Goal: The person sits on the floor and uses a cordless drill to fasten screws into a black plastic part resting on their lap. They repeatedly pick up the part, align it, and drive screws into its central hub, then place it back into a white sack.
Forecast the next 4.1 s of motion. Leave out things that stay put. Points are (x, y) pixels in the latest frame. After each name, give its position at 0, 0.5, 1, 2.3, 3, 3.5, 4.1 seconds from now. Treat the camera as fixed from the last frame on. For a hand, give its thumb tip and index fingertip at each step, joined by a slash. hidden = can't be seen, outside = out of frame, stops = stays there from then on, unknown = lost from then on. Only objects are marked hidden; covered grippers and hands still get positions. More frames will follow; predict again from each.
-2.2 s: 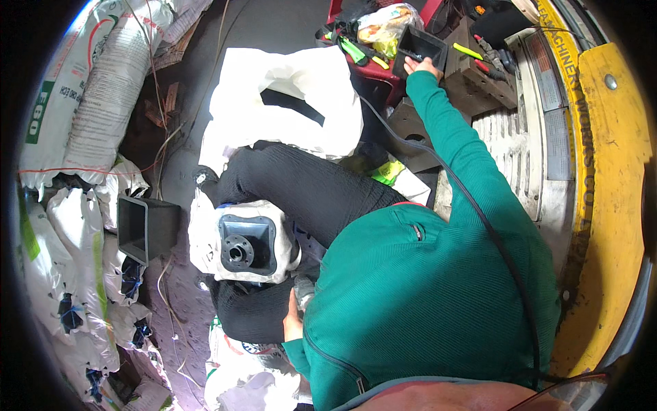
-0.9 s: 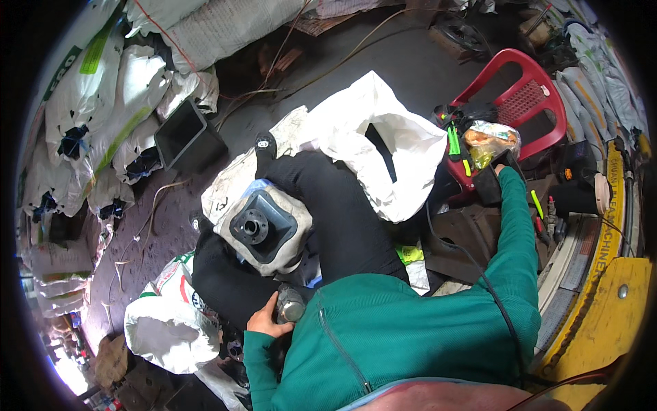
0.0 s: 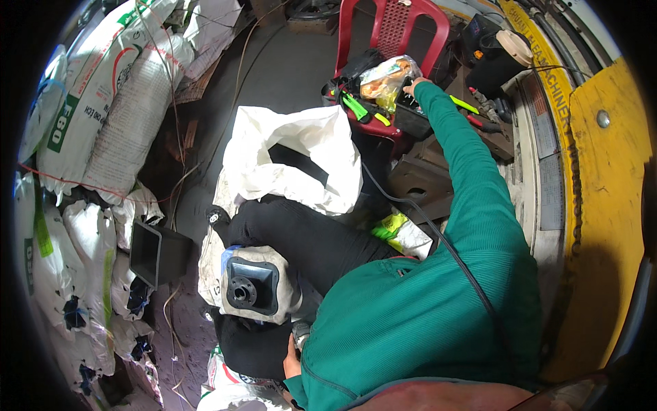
grey cordless drill: hidden hidden (304, 336) (277, 362) (261, 361) (241, 344) (238, 332)
handful of silver screws: hidden hidden (427, 108) (269, 296) (286, 283) (277, 278) (269, 272)
right hand: (403, 89)/(413, 92) (411, 83)/(408, 87) (423, 93)/(425, 101) (255, 296)/(243, 298) (267, 280)/(263, 283) (252, 266)/(254, 272) (257, 283)/(261, 283)

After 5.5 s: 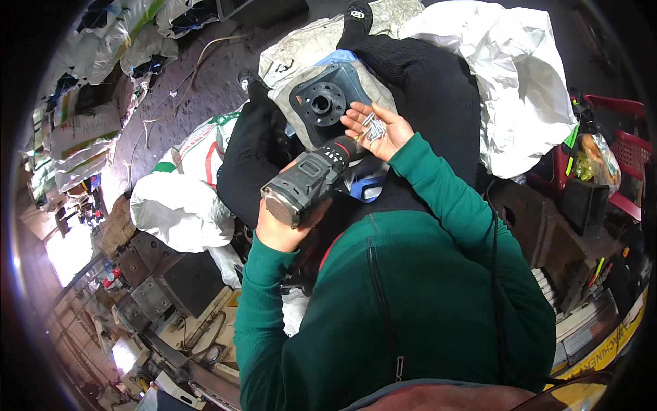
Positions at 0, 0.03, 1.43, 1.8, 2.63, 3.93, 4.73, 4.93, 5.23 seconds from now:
grey cordless drill: (309, 181) (306, 181) (287, 178) (282, 135) (305, 122) (305, 196) (284, 185) (282, 180) (284, 179)
handful of silver screws: (374, 127) (374, 129) (371, 145) (363, 138) (348, 127) (374, 132) (362, 140) (357, 140) (355, 136)
left hand: (325, 204)/(308, 162) (325, 204)/(308, 162) (297, 198)/(294, 162) (289, 159)/(287, 132) (304, 143)/(305, 106) (321, 220)/(308, 183) (301, 205)/(291, 176) (299, 201)/(289, 170) (296, 190)/(293, 162)
right hand: (374, 105)/(350, 107) (373, 105)/(349, 107) (351, 133)/(340, 134) (354, 117)/(348, 119) (330, 124)/(336, 132) (372, 108)/(353, 107) (352, 117)/(340, 118) (347, 117)/(336, 118) (343, 112)/(334, 115)

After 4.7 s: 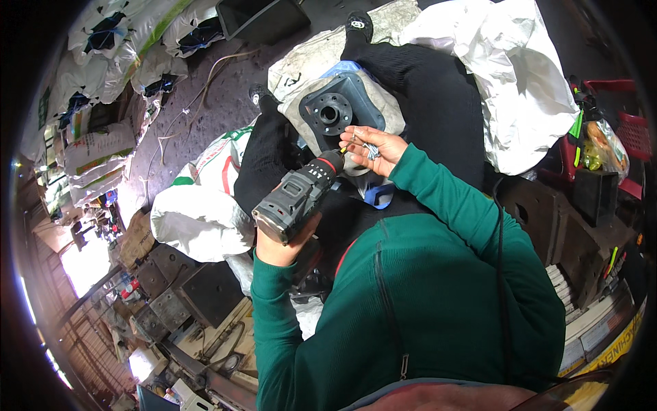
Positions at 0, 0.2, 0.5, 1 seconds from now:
grey cordless drill: (297, 198) (295, 194) (297, 192) (318, 193)
left hand: (315, 217)/(303, 190) (312, 212)/(301, 183) (309, 203)/(304, 176) (311, 203)/(308, 174)
right hand: (359, 129)/(348, 131) (354, 129)/(344, 131) (350, 125)/(342, 129) (343, 123)/(335, 128)

